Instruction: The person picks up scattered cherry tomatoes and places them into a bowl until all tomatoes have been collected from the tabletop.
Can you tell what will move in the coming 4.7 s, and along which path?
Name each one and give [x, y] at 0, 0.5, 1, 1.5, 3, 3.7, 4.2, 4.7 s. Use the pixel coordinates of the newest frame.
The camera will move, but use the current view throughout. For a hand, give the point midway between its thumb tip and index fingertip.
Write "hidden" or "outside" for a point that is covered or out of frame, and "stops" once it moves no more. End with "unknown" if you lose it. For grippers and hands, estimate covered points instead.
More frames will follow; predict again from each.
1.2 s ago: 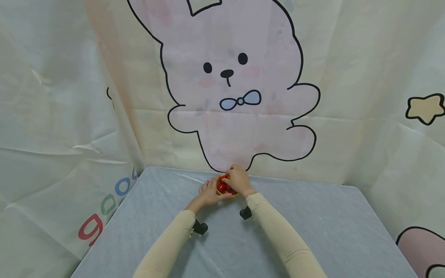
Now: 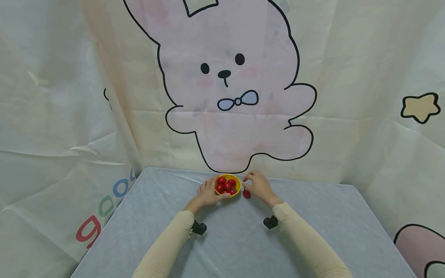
red cherry tomato: [247, 194] [246, 194] [249, 191] [259, 188] [253, 181] [240, 181] [230, 184] hidden
right hand: [246, 185] [247, 193] [248, 196] [257, 192] [256, 184] [242, 184] [233, 187] [226, 189]

